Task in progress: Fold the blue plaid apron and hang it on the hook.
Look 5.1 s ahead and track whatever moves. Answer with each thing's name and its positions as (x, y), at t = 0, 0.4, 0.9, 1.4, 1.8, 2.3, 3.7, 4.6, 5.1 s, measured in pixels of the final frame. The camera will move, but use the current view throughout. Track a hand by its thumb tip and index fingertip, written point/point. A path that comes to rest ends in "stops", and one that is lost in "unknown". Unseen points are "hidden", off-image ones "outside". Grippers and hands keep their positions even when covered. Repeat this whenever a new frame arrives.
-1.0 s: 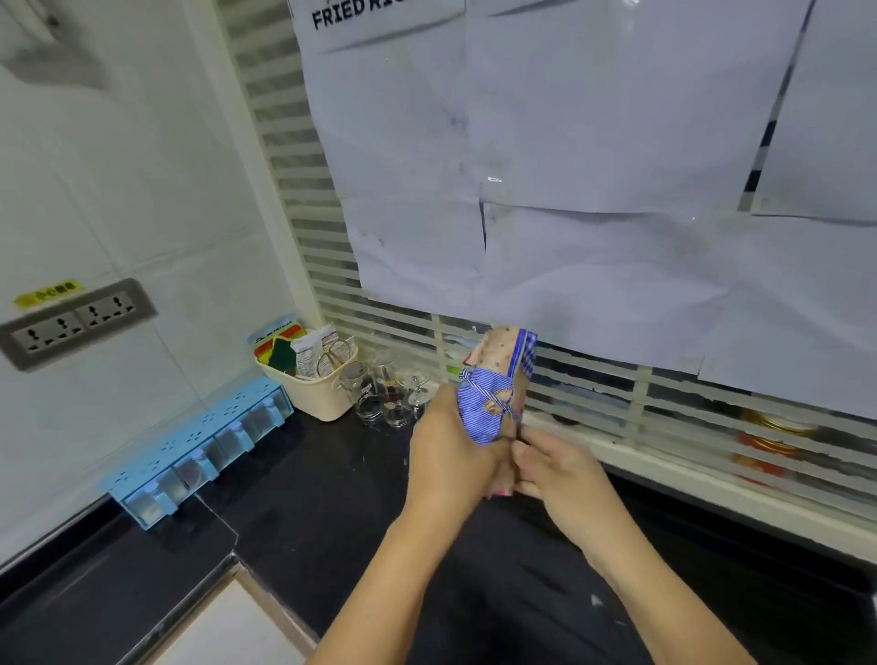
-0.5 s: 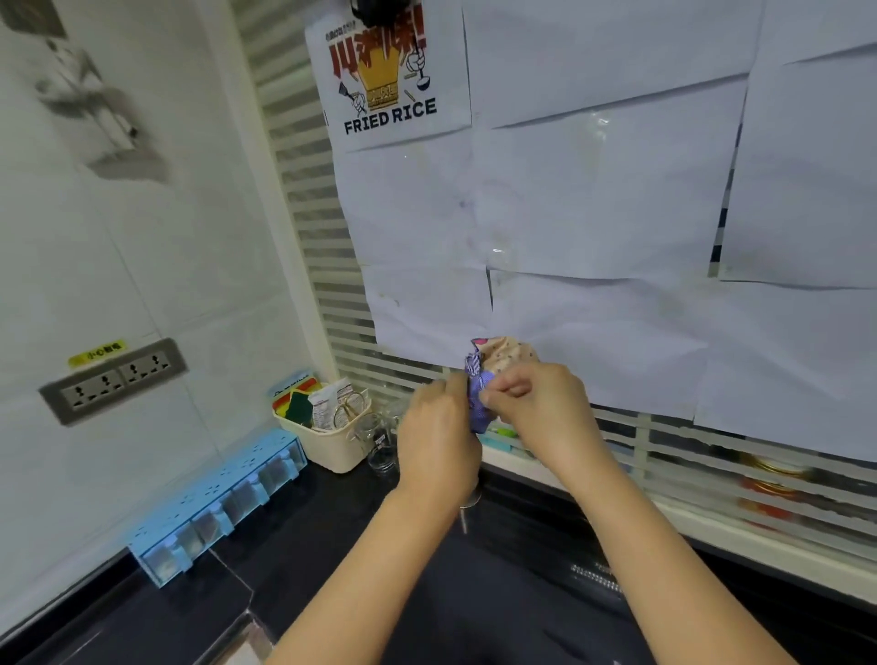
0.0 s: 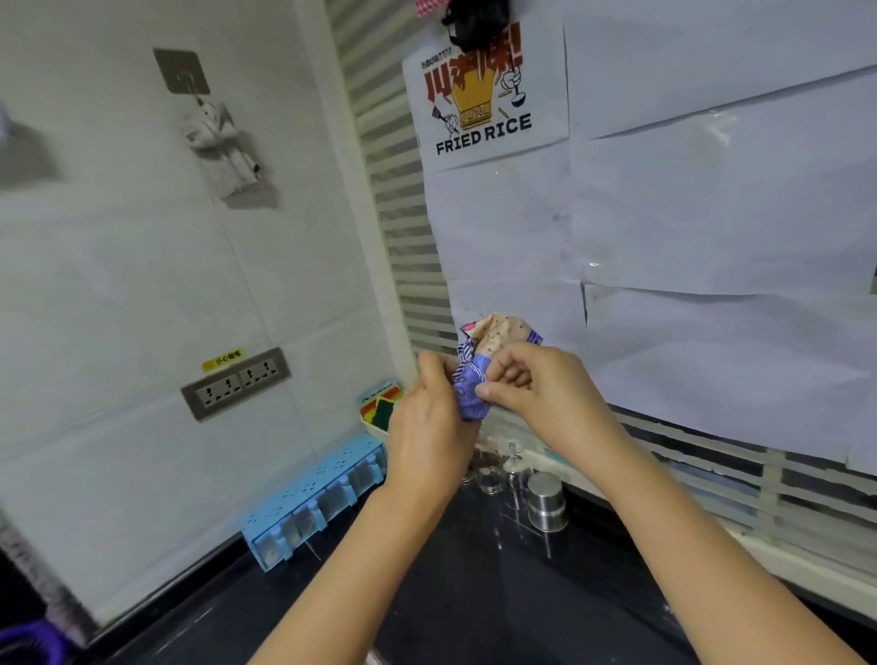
rolled blue plaid apron: (480, 376) (331, 369) (103, 342) (69, 323) (84, 264) (67, 249) outside outside outside
left hand: (480, 395)/(453, 375) (343, 387)/(301, 385) (109, 353)/(75, 358) (68, 346)/(50, 324) (90, 305)/(71, 285) (78, 261)/(63, 255) outside outside outside
right hand: (475, 387)/(484, 386) (325, 383)/(335, 389) (94, 343)/(86, 358) (90, 309)/(89, 308) (67, 278)/(81, 280) (55, 223)/(35, 227) outside outside outside

